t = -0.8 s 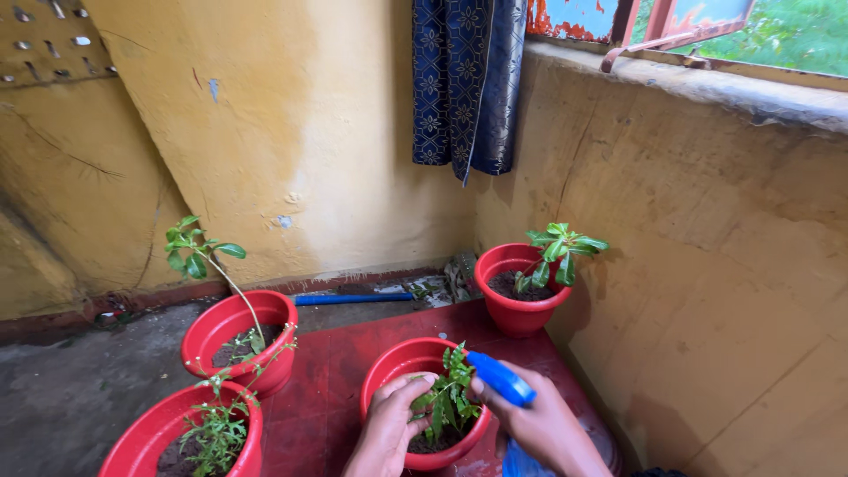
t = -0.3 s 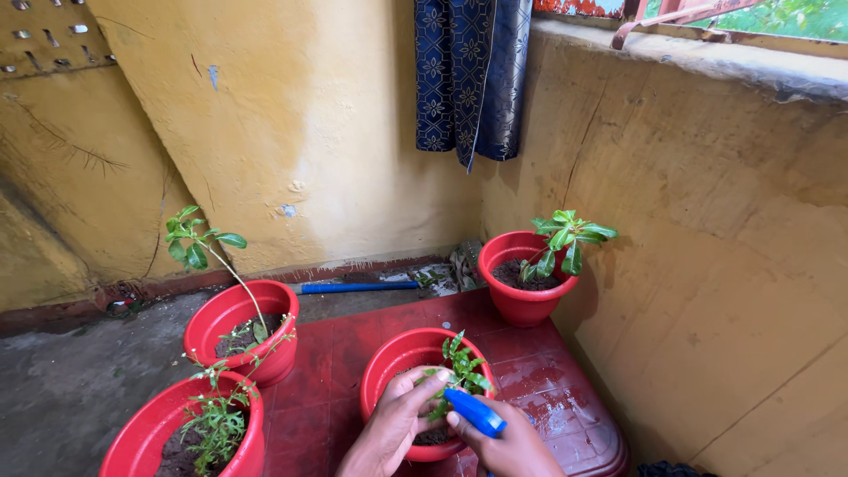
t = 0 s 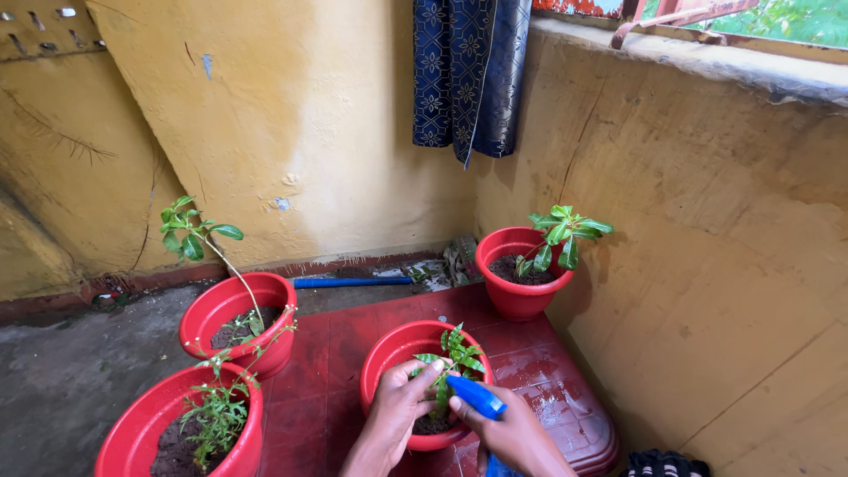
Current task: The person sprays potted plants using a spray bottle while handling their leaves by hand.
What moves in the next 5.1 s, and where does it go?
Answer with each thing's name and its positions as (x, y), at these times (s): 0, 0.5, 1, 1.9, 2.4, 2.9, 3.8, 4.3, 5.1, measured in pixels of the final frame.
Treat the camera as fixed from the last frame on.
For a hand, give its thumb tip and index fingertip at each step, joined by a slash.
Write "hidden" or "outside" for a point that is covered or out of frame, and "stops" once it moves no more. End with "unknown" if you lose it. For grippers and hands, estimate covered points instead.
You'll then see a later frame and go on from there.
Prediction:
blue spray bottle: (488, 421) (503, 475) outside outside outside outside outside outside outside
left hand: (438, 364)/(452, 368) (437, 365)/(450, 365) (435, 366)/(443, 366) (428, 362)/(436, 358) (428, 357)/(436, 357) (426, 356)/(433, 356) (433, 357)/(444, 357) (431, 357)/(441, 360) (431, 362)/(439, 348)
right hand: (453, 405)/(456, 408) (454, 399)/(454, 403) (463, 404)/(453, 403) (458, 404)/(449, 409) (456, 405)/(445, 399) (454, 412)/(446, 403) (445, 415)/(446, 414) (453, 418)/(455, 423) (449, 423)/(456, 422)

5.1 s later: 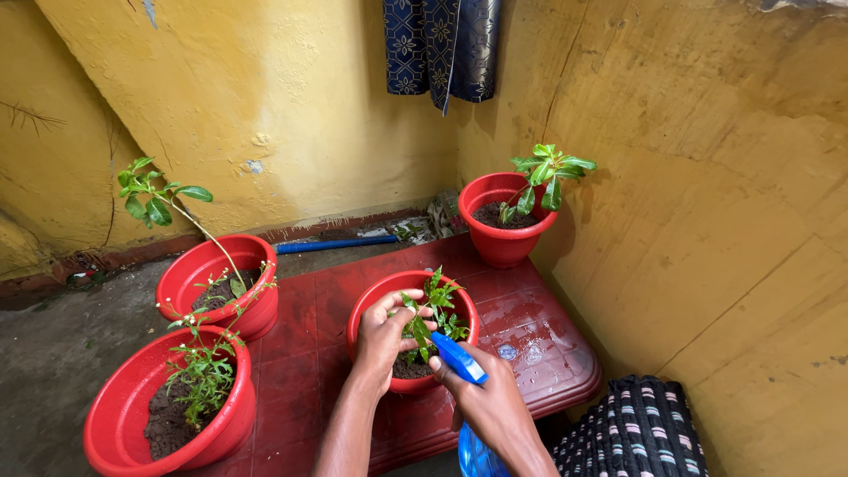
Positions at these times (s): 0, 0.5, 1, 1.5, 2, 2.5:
left hand: (411, 306)/(420, 294) (416, 310)/(431, 297) (425, 311)/(431, 307) (408, 326)/(428, 296) (421, 321)/(427, 295) (415, 322)/(430, 288)

